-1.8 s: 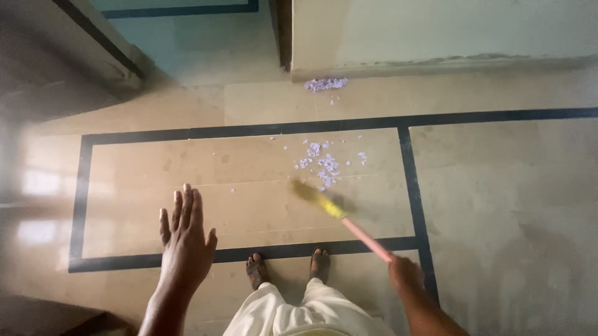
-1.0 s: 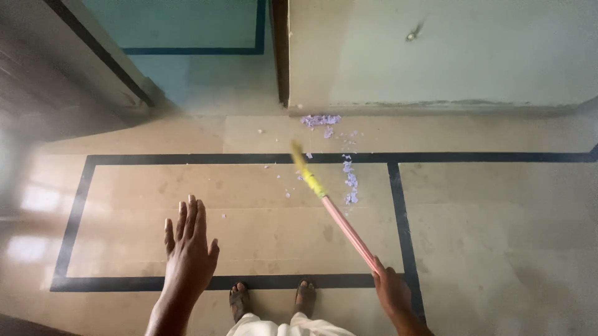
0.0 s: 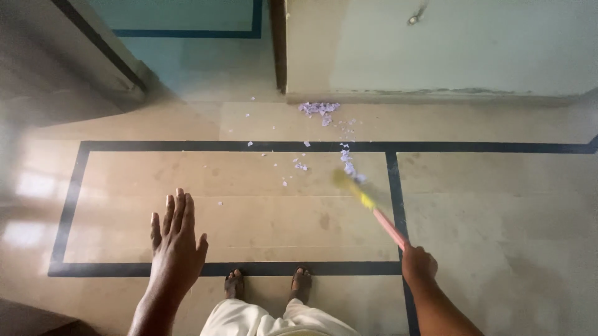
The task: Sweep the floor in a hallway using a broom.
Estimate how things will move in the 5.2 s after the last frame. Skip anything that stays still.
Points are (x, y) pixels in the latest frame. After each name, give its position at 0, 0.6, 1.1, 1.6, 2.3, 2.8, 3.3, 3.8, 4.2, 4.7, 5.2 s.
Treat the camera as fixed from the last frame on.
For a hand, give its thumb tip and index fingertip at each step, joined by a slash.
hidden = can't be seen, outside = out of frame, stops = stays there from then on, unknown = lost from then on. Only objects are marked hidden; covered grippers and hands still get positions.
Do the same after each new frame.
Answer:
broom with pink handle and yellow head: (375, 210) (293, 172) (189, 238) (246, 209) (327, 163) (268, 151) (154, 172) (183, 168) (256, 154) (282, 121) (234, 93)
pile of purple paper scraps: (335, 142) (349, 132) stops
left hand: (202, 236)/(187, 192) (155, 222)/(133, 181) (90, 221)/(70, 179) (112, 210)/(95, 168) (168, 187)/(153, 145) (131, 167)/(116, 122) (42, 161)/(23, 118) (31, 163)/(13, 118) (76, 133)/(62, 90) (110, 108)/(98, 64) (103, 64)/(102, 24)
right hand: (406, 254)/(409, 250) (336, 249)/(343, 235) (245, 256)/(248, 242) (286, 241)/(287, 239) (351, 210)/(357, 205) (308, 224)/(316, 210) (212, 210)/(211, 195) (213, 201)/(215, 197) (273, 186)/(278, 185) (288, 174)/(296, 165) (242, 168)/(249, 152)

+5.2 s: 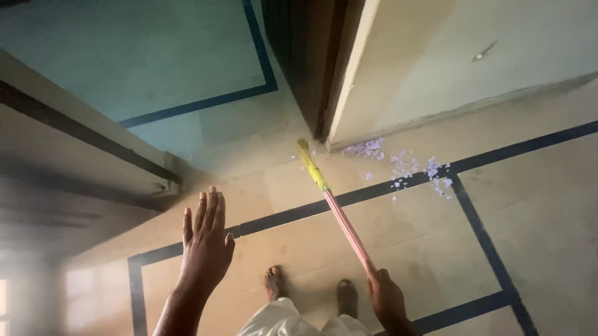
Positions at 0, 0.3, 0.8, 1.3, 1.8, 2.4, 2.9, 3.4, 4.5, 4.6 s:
broom with pink handle and yellow head: (326, 191) (294, 169) (307, 181) (314, 186) (278, 142) (270, 158) (280, 170) (261, 183) (309, 185) (312, 184)
left hand: (227, 236)/(220, 193) (200, 216)/(196, 172) (168, 212)/(162, 169) (197, 201)/(194, 158) (186, 186)/(177, 143) (185, 154)/(183, 114) (153, 166)/(160, 128) (161, 170)/(169, 132) (239, 174)/(252, 135) (251, 172)/(261, 133)
right hand: (369, 280)/(371, 259) (325, 241)/(328, 225) (310, 228)/(316, 222) (333, 252)/(340, 244) (307, 197)/(309, 190) (291, 200)/(294, 202) (279, 219)/(283, 219) (249, 252)/(255, 248) (306, 253)/(307, 255) (324, 254)/(325, 252)

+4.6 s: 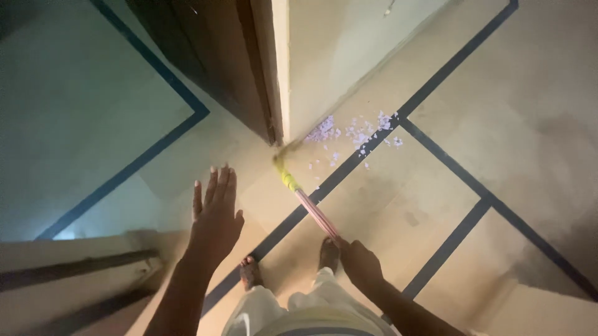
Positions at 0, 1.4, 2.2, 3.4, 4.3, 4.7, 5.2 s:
broom with pink handle and yellow head: (297, 190) (380, 155) (415, 231) (340, 139) (443, 203) (453, 261) (431, 188)
pile of purple paper scraps: (355, 132) (355, 132) (355, 132) (343, 120) (369, 127) stops
left hand: (239, 214)/(230, 172) (282, 190)/(273, 148) (282, 133)/(298, 96) (261, 109)/(279, 74) (375, 118)/(401, 91) (407, 123)/(432, 98) (418, 119)/(439, 91)
right hand: (340, 249)/(340, 246) (464, 201)/(466, 200) (395, 277)/(395, 285) (334, 196)/(338, 197) (413, 251)/(420, 258) (426, 282)/(426, 277) (422, 224)/(420, 231)

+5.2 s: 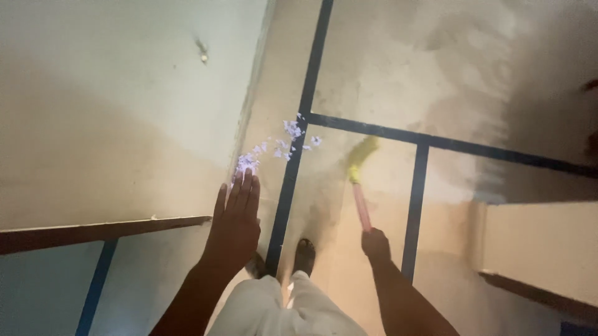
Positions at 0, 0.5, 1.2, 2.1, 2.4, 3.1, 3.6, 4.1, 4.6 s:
broom with pink handle and yellow head: (356, 185) (290, 184) (315, 180) (313, 165) (295, 148) (263, 178) (300, 177) (263, 196) (303, 203)
pile of purple paper scraps: (269, 149) (253, 162) (233, 169) (233, 169) (233, 169) (215, 188) (224, 174) stops
left hand: (254, 220)/(253, 180) (222, 235)/(213, 188) (181, 243)/(174, 197) (189, 218)/(166, 173) (200, 220)/(169, 179) (168, 229)/(143, 183) (152, 240)/(134, 197) (145, 255)/(135, 208) (190, 251)/(188, 208)
right hand: (365, 230)/(368, 235) (322, 223)/(325, 223) (353, 250)/(360, 237) (345, 200)/(348, 199) (331, 173)/(333, 168) (322, 213)/(317, 200) (330, 244)/(336, 234) (308, 250)/(312, 247) (347, 292)/(351, 291)

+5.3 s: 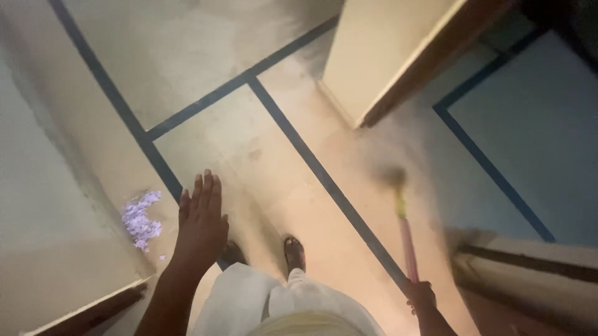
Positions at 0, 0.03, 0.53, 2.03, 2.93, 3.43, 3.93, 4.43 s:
broom with pink handle and yellow head: (403, 218) (411, 225) (375, 237) (335, 264) outside outside (330, 282) outside
left hand: (224, 221)/(214, 180) (227, 220)/(218, 179) (222, 233)/(218, 190) (226, 323)/(235, 286) outside outside outside outside
right hand: (405, 289)/(411, 288) (407, 293)/(411, 292) (376, 270)/(374, 275) (330, 324)/(332, 326) outside outside outside outside

